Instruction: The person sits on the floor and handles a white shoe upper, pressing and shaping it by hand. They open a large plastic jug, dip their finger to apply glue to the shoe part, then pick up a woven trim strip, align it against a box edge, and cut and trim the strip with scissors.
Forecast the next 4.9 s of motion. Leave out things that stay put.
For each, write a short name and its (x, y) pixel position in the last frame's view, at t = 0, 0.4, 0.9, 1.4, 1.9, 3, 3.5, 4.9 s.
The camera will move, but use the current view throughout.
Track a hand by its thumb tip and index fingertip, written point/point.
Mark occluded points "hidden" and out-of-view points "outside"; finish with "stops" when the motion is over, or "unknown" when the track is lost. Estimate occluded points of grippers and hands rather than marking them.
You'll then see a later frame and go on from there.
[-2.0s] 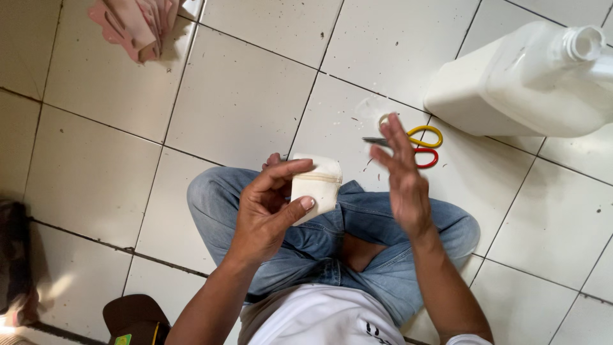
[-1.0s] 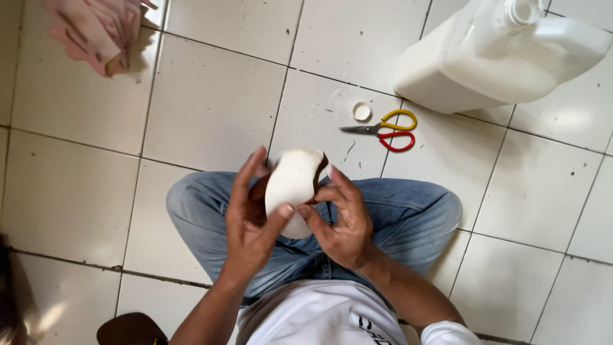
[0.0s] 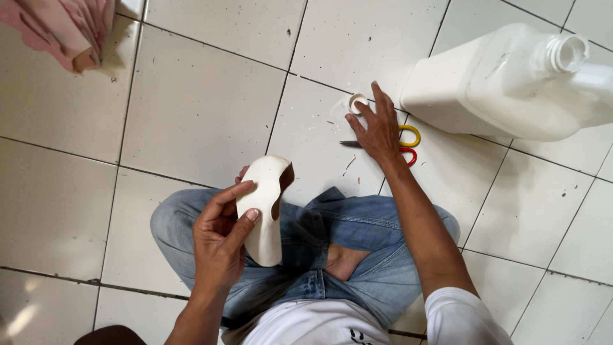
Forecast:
white shoe upper: (264, 207) (279, 206) (304, 229) (305, 239) (295, 233) (310, 222) (320, 242) (274, 234)
left hand: (256, 214)/(250, 186) (274, 218)/(268, 186) (299, 240)/(295, 205) (300, 254)/(298, 216) (289, 242)/(287, 209) (307, 236)/(303, 195) (318, 258)/(313, 214) (270, 243)/(262, 203)
right hand: (345, 115)/(354, 99) (365, 117)/(354, 102) (404, 235)/(327, 202) (382, 261)/(336, 196) (372, 233)/(368, 187) (418, 209)/(337, 188) (368, 293)/(347, 216) (346, 106)/(356, 95)

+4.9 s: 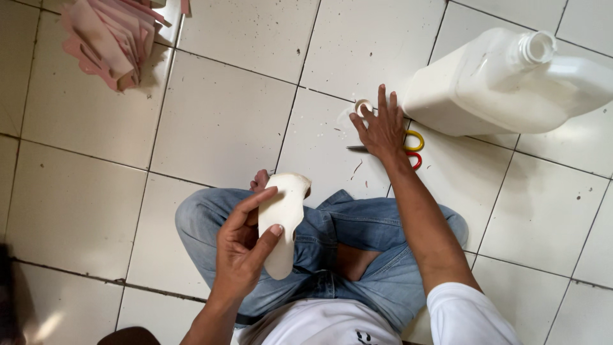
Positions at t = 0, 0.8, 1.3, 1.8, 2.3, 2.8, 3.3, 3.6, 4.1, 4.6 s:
white shoe upper: (284, 219) (314, 226) (318, 228) (321, 226) (288, 210) (295, 205) (316, 219) (318, 224) (294, 209) (294, 206)
left hand: (280, 228)/(273, 192) (310, 244)/(308, 201) (317, 247)/(311, 200) (321, 247)/(313, 197) (293, 235)/(294, 210) (297, 227)/(286, 186) (317, 243)/(307, 191) (317, 247)/(311, 198) (294, 238)/(286, 199) (298, 226)/(288, 183)
right hand: (350, 115)/(359, 106) (410, 256)/(334, 214) (380, 293)/(345, 223) (361, 292)/(341, 218) (359, 126)/(367, 110) (365, 113)/(357, 107) (363, 274)/(325, 207) (358, 282)/(334, 214) (355, 124)/(363, 111) (396, 195)/(351, 163)

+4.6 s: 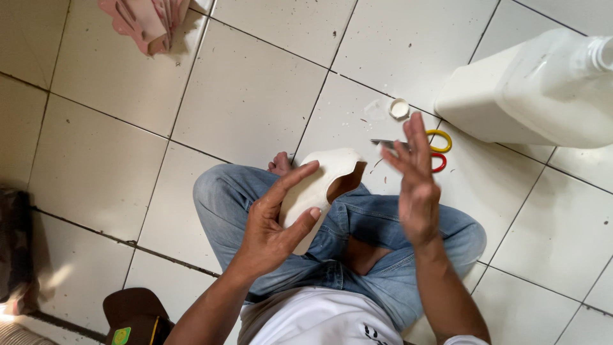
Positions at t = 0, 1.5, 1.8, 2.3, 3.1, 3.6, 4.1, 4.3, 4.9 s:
white shoe upper: (318, 192) (309, 190) (305, 192) (316, 185) (332, 199) (321, 189) (299, 175) (293, 174) (303, 178)
left hand: (320, 213)/(315, 167) (304, 209)/(302, 174) (301, 207)/(297, 170) (314, 207)/(311, 165) (332, 219)/(332, 171) (325, 205)/(308, 152) (299, 190)/(281, 146) (291, 186)/(268, 144) (301, 191)/(285, 147)
right hand: (428, 193)/(381, 154) (394, 122)/(403, 92) (386, 120)/(389, 106) (401, 129)/(400, 110) (352, 228)/(369, 199) (336, 206)/(354, 173) (383, 119)/(391, 102) (386, 116)/(389, 102) (392, 121)/(396, 108)

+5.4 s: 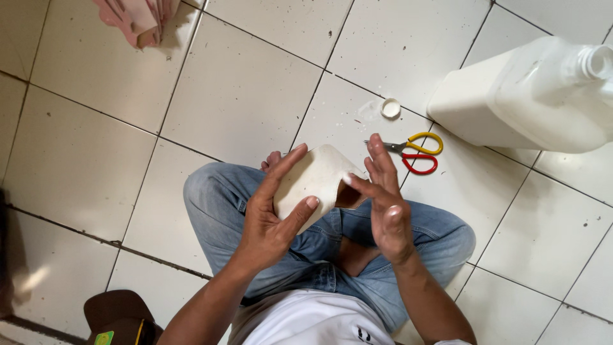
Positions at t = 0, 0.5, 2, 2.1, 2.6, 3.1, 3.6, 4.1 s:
white shoe upper: (315, 187) (321, 198) (302, 177) (310, 177) (321, 195) (324, 199) (290, 180) (290, 177)
left hand: (317, 201)/(301, 152) (325, 215)/(311, 160) (306, 204)/(296, 154) (312, 205)/(304, 156) (326, 226)/(322, 170) (325, 228)/(324, 174) (282, 215)/(285, 182) (285, 200)/(282, 163)
right hand: (399, 211)/(346, 181) (368, 261)/(337, 206) (402, 120)/(400, 107) (415, 177)/(402, 143) (383, 244)/(347, 179) (370, 267)/(348, 210) (382, 118)/(390, 102) (380, 108)/(386, 95)

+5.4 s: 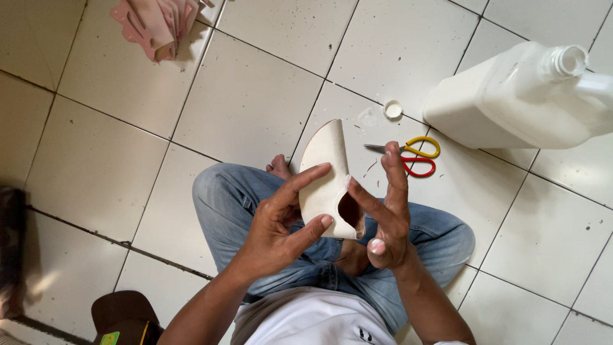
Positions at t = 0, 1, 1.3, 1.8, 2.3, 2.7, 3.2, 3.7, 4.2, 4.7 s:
white shoe upper: (328, 184) (288, 167) (296, 167) (298, 159) (319, 173) (322, 181) (325, 182) (291, 179) (301, 175) (321, 173)
left hand: (330, 221)/(327, 166) (287, 198)/(294, 172) (292, 196)/(296, 170) (299, 197)/(299, 158) (318, 211)/(314, 159) (322, 219)/(318, 164) (321, 218)/(320, 164) (291, 204)/(292, 176) (300, 203)/(300, 165) (320, 212)/(322, 160)
right hand: (382, 242)/(349, 182) (381, 120)/(391, 107) (382, 119)/(389, 112) (388, 126)/(398, 111) (383, 216)/(332, 181) (384, 240)/(343, 196) (370, 254)/(333, 212) (386, 122)/(395, 108) (389, 121)/(394, 110) (414, 182)/(372, 161)

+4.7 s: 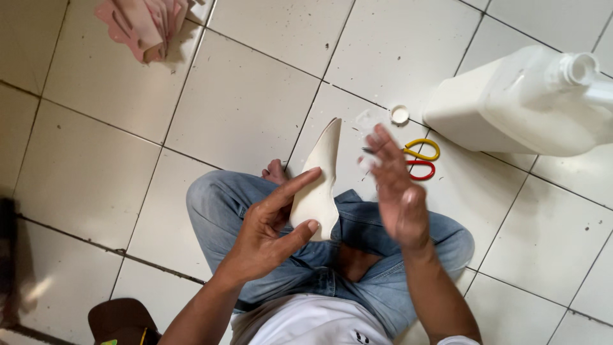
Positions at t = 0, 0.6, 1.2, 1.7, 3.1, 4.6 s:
white shoe upper: (317, 186) (321, 204) (298, 190) (304, 185) (323, 210) (311, 184)
left hand: (316, 227)/(318, 172) (319, 246)/(324, 188) (296, 227)/(295, 183) (305, 216)/(303, 174) (321, 251)/(324, 192) (309, 222)/(307, 173)
right hand: (413, 195)/(370, 172) (383, 285)/(340, 236) (386, 119)/(395, 105) (389, 117)/(395, 103) (370, 228)/(349, 226) (387, 122)/(390, 113)

